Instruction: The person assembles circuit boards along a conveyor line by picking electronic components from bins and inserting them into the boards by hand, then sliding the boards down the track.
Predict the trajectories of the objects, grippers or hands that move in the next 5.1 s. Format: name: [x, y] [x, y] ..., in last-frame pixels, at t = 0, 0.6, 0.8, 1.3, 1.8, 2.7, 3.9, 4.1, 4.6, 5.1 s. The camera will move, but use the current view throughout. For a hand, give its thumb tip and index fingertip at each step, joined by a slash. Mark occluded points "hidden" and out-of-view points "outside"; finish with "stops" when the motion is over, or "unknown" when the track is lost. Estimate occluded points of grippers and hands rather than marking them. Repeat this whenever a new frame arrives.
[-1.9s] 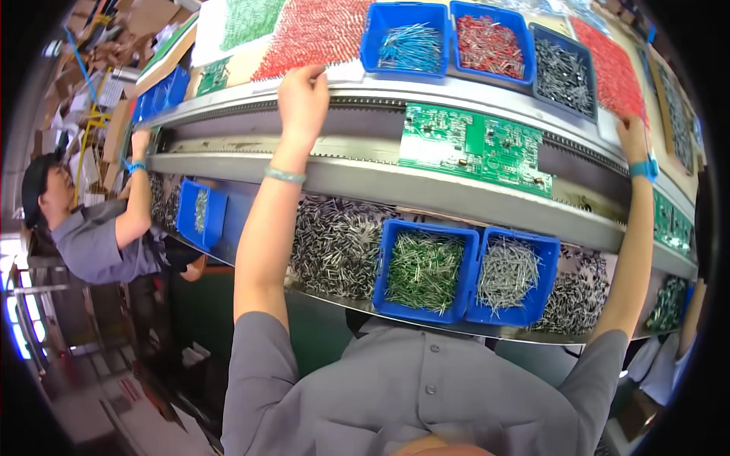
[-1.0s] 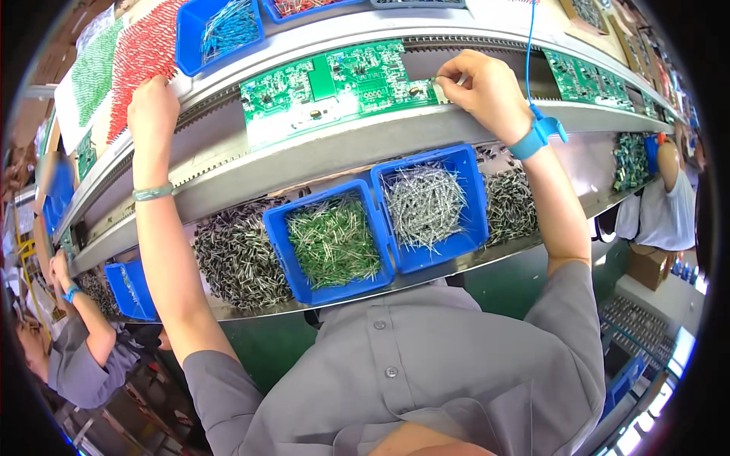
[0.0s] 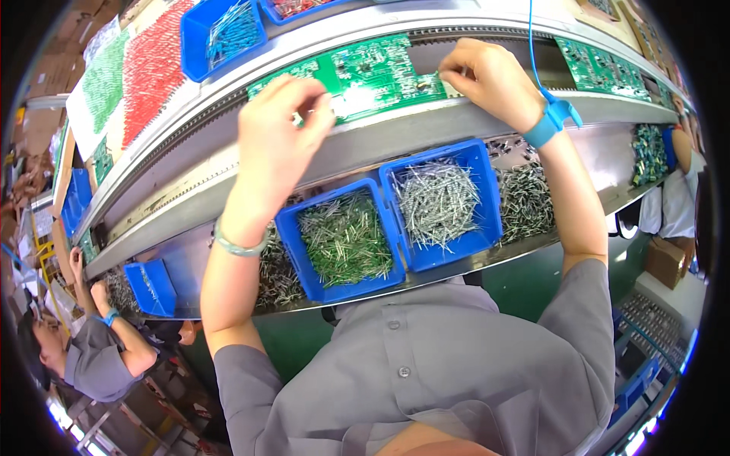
small red leaded component: [327, 97] [339, 93] [340, 93] [349, 94] hidden hidden hidden hidden [308, 119] [308, 119]
small blue leaded component: hidden hidden hidden hidden hidden hidden [541, 57] [498, 45] [377, 37] [363, 42]
small blue leaded component: hidden hidden hidden hidden hidden hidden hidden hidden [253, 115] [255, 154]
left hand: [324, 97]/[319, 92] [339, 99]/[332, 95] [338, 99]/[333, 96] [345, 98]/[339, 98] [328, 108]/[320, 109] [332, 117]/[325, 115] [241, 26]/[239, 21] [231, 21]/[229, 22] [250, 117]/[244, 112] [255, 156]/[242, 165]
right hand: [448, 74]/[448, 67] [449, 81]/[453, 76] [449, 81]/[452, 76] [450, 79]/[452, 74] [380, 20]/[378, 13] [237, 44]/[245, 42] [545, 69]/[539, 53] [510, 55]/[494, 43] [391, 53]/[379, 38] [386, 52]/[375, 39]

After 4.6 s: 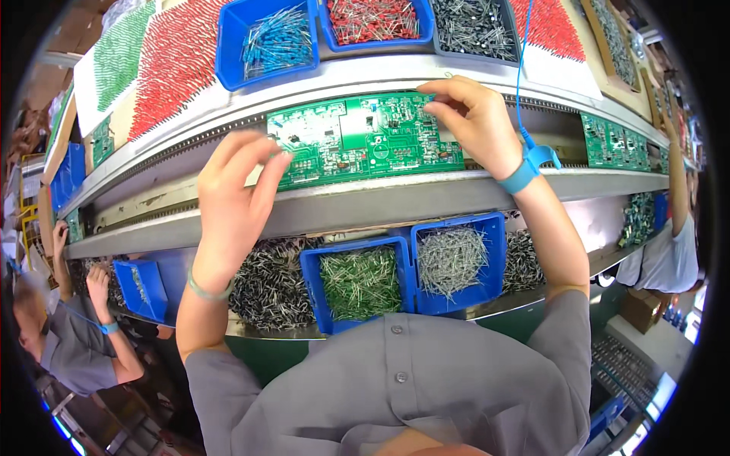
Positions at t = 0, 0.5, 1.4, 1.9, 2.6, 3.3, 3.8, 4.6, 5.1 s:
small blue leaded component: [430, 98] [416, 99] [408, 105] stops
small blue leaded component: [285, 149] [286, 195] [289, 183] [308, 116] [302, 120] [302, 119] [311, 117] stops
left hand: [282, 151]/[275, 145] [284, 195]/[271, 205] [281, 189]/[289, 176] [306, 126]/[311, 106] [303, 126]/[303, 107] [304, 125]/[298, 114] [310, 122]/[305, 111] [377, 3]/outside [385, 6]/[380, 2]
right hand: [430, 107]/[421, 89] [426, 104]/[417, 88] [413, 107]/[420, 97] [392, 2]/outside [391, 10]/[389, 14] [371, 5]/[380, 2] outside [438, 108]/[434, 103] [440, 109]/[436, 104]

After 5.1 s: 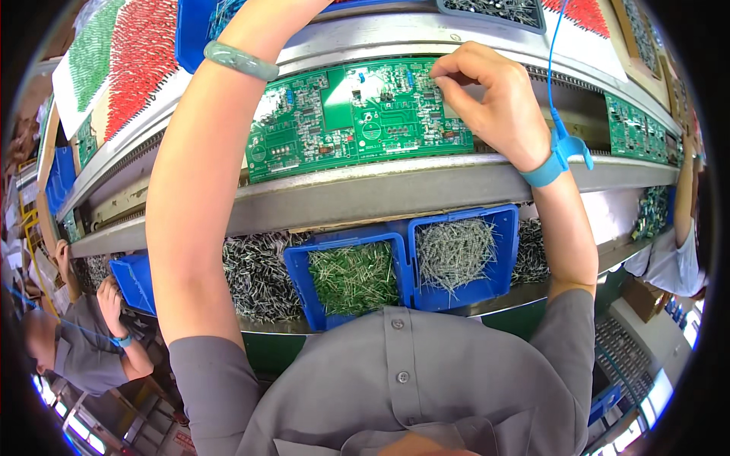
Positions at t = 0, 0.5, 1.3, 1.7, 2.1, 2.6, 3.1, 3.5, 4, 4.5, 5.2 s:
red diode: hidden hidden hidden [296, 108] [310, 78] [309, 81] [313, 85] hidden hidden hidden hidden
small black leaded component: hidden hidden hidden hidden hidden hidden hidden hidden [443, 83] [431, 85] [416, 88]
left hand: outside outside [361, 53]/[382, 32] [278, 120]/[294, 105] [289, 96]/[306, 74] [289, 95]/[306, 79] [289, 99]/[312, 80] [278, 112]/[297, 105] [390, 3]/outside outside outside
right hand: [445, 77]/[440, 71] [452, 80]/[446, 73] [457, 69]/[452, 65] outside outside outside outside outside [462, 91]/[452, 77] [452, 89]/[438, 79] [426, 92]/[426, 80]

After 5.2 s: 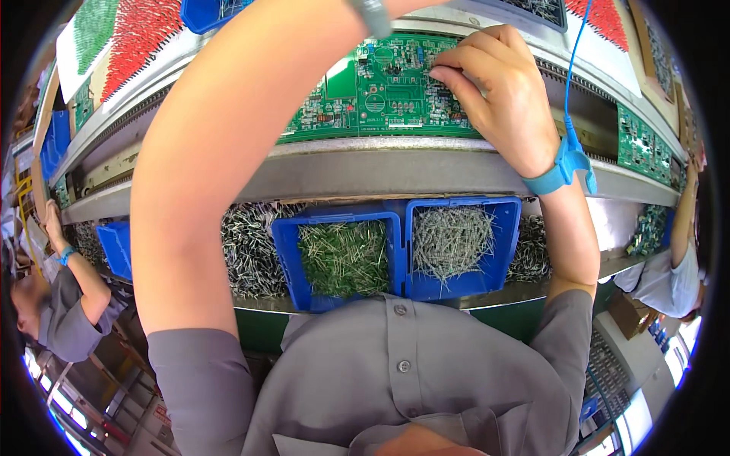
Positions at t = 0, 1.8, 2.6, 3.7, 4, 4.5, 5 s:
black capacitor: hidden hidden hidden [563, 198] [473, 79] [434, 52] [430, 59]
left hand: outside [291, 75]/[294, 66] [300, 68]/[304, 60] [247, 220]/[239, 198] [267, 229]/[272, 216] [272, 233]/[277, 223] [265, 227]/[269, 216]
right hand: [443, 74]/[444, 62] [521, 243]/[521, 234] [524, 242]/[523, 231] [564, 209]/[561, 194] [487, 94]/[479, 77] [442, 51]/[440, 40] [442, 59]/[439, 47]

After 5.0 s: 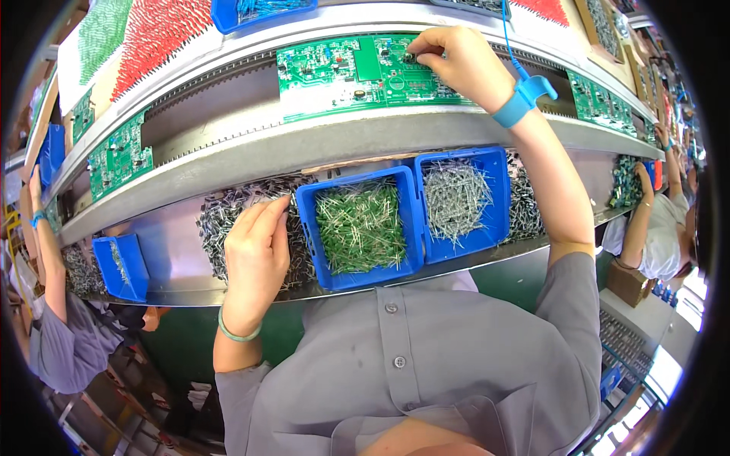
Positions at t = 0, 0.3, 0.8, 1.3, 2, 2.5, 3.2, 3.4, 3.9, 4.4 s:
black capacitor: [290, 199] [290, 180] [295, 67] [301, 64] [298, 66] hidden hidden hidden hidden hidden
left hand: [280, 214]/[284, 200] [278, 188]/[281, 175] [290, 71]/[294, 60] [292, 70]/[296, 61] [291, 71]/[296, 61] [277, 108]/[278, 92] [298, 213]/[298, 206] [289, 214]/[293, 207] [277, 199]/[281, 190] [280, 205]/[283, 193]
right hand: [419, 55]/[415, 46] [417, 59]/[413, 49] [522, 171]/[521, 157] [507, 210]/[508, 203] [515, 198]/[512, 189] [521, 196]/[516, 181] [528, 182]/[524, 174] [534, 184]/[528, 177] [407, 50]/[408, 43] [409, 51]/[410, 47]

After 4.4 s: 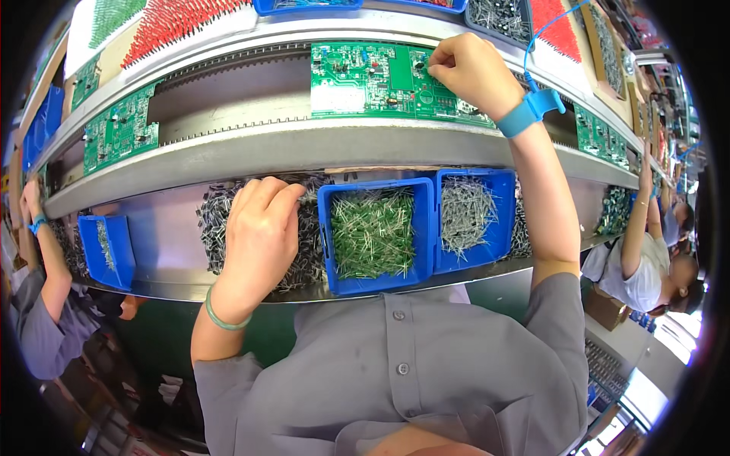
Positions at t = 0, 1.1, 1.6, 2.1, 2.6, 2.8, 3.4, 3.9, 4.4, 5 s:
black capacitor: [303, 193] [337, 63] [341, 64] [344, 66] hidden hidden hidden hidden hidden hidden
green leaded component: hidden hidden hidden hidden [381, 204] [454, 98] [443, 94] [443, 93] hidden hidden
left hand: [291, 201]/[297, 189] [326, 54]/[338, 56] [327, 61]/[342, 63] [336, 68]/[339, 63] [338, 74]/[346, 61] [373, 195]/[382, 180] [368, 252]/[377, 244] [369, 247]/[393, 224] [387, 238]/[378, 233] [400, 233]/[393, 227]
right hand: [435, 67]/[436, 63] [381, 251]/[383, 248] [382, 244]/[383, 240] [383, 243]/[387, 239] [413, 220]/[409, 211] [462, 107]/[458, 99] [455, 95]/[451, 91] [454, 96]/[449, 91] [456, 98]/[456, 97] [471, 229]/[466, 219]

